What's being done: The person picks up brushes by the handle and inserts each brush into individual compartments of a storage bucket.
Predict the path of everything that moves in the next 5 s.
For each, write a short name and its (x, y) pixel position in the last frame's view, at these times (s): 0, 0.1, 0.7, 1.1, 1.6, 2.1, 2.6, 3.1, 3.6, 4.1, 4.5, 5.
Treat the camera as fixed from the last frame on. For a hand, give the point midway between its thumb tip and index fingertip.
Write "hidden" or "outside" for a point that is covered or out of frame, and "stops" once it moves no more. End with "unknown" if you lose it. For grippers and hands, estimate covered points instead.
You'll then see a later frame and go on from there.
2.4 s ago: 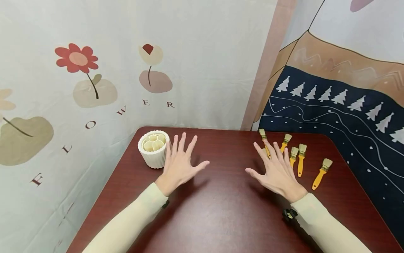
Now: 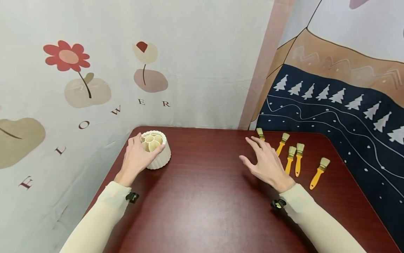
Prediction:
white ribbed storage bucket with compartments: (156, 149) (156, 149) (160, 150) (162, 151) (165, 152) (166, 154) (170, 154) (171, 155) (173, 156) (176, 157) (181, 157) (188, 158)
left hand: (145, 138) (146, 138) (149, 140) (152, 140) (155, 142) (156, 144) (160, 146) (162, 148) (164, 148) (166, 149) (169, 151) (175, 153)
right hand: (238, 148) (237, 147) (230, 148) (223, 149) (212, 151) (201, 151) (192, 151) (180, 156) (180, 157) (183, 157) (187, 157) (195, 158)

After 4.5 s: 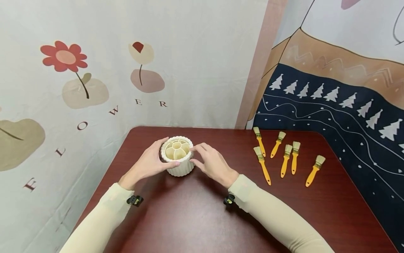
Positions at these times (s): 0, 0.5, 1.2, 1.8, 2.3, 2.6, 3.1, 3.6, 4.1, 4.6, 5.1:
white ribbed storage bucket with compartments: (178, 155) (185, 156) (192, 157) (199, 156) (206, 157) (209, 156) (212, 158) (217, 159) (221, 159) (224, 161) (224, 161)
left hand: (167, 150) (173, 152) (181, 152) (189, 152) (195, 152) (198, 152) (202, 153) (207, 154) (211, 155) stops
right hand: (185, 156) (192, 156) (199, 158) (206, 158) (213, 158) (216, 158) (221, 159) (226, 161) (230, 162) (234, 163) (235, 163)

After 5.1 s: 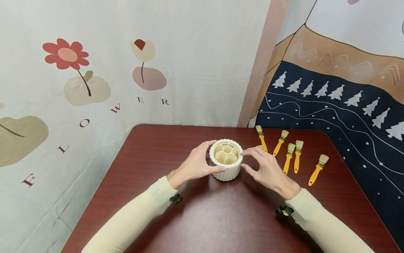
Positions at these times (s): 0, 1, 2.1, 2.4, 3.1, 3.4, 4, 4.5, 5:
small paintbrush with yellow handle: (260, 149) (260, 149) (260, 149) (264, 166) (261, 165) (262, 165) (262, 163) (261, 163) (264, 165)
right hand: (236, 161) (248, 152) (257, 154) (258, 154) (257, 154) stops

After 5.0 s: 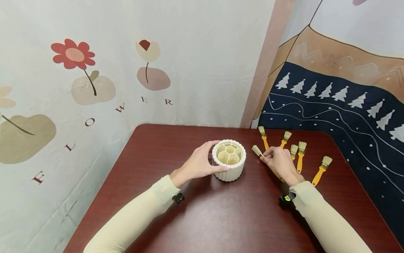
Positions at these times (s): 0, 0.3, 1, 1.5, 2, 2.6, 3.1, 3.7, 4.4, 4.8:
small paintbrush with yellow handle: (268, 162) (268, 160) (261, 151) (258, 147) (254, 144) (248, 142) (241, 143) (235, 150) (233, 155) (232, 158)
right hand: (258, 157) (258, 154) (254, 148) (251, 145) (249, 142) (245, 141) (239, 143) (233, 149) (232, 156) (230, 160)

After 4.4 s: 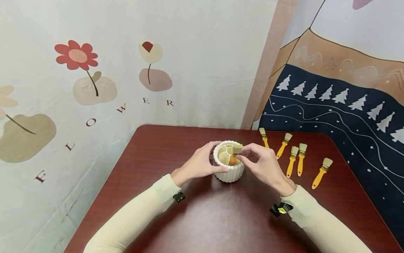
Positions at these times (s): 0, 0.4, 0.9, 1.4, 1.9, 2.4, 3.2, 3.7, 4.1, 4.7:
small paintbrush with yellow handle: (235, 156) (233, 158) (233, 160) (233, 161) (233, 162) (233, 162) (229, 162) stops
right hand: (233, 157) (231, 161) (231, 164) (230, 165) (229, 166) (232, 167) (244, 151) (252, 144) (257, 142) (261, 140)

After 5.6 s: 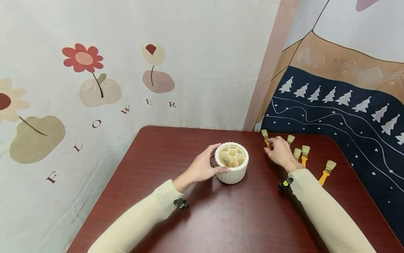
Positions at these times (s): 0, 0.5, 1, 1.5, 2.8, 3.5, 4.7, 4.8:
small paintbrush with yellow handle: (268, 143) (268, 144) (267, 147) (264, 151) (266, 157) (267, 156) (263, 153) (263, 153)
right hand: (261, 144) (263, 148) (262, 152) (261, 156) (260, 150) (258, 150) (255, 146) (255, 146)

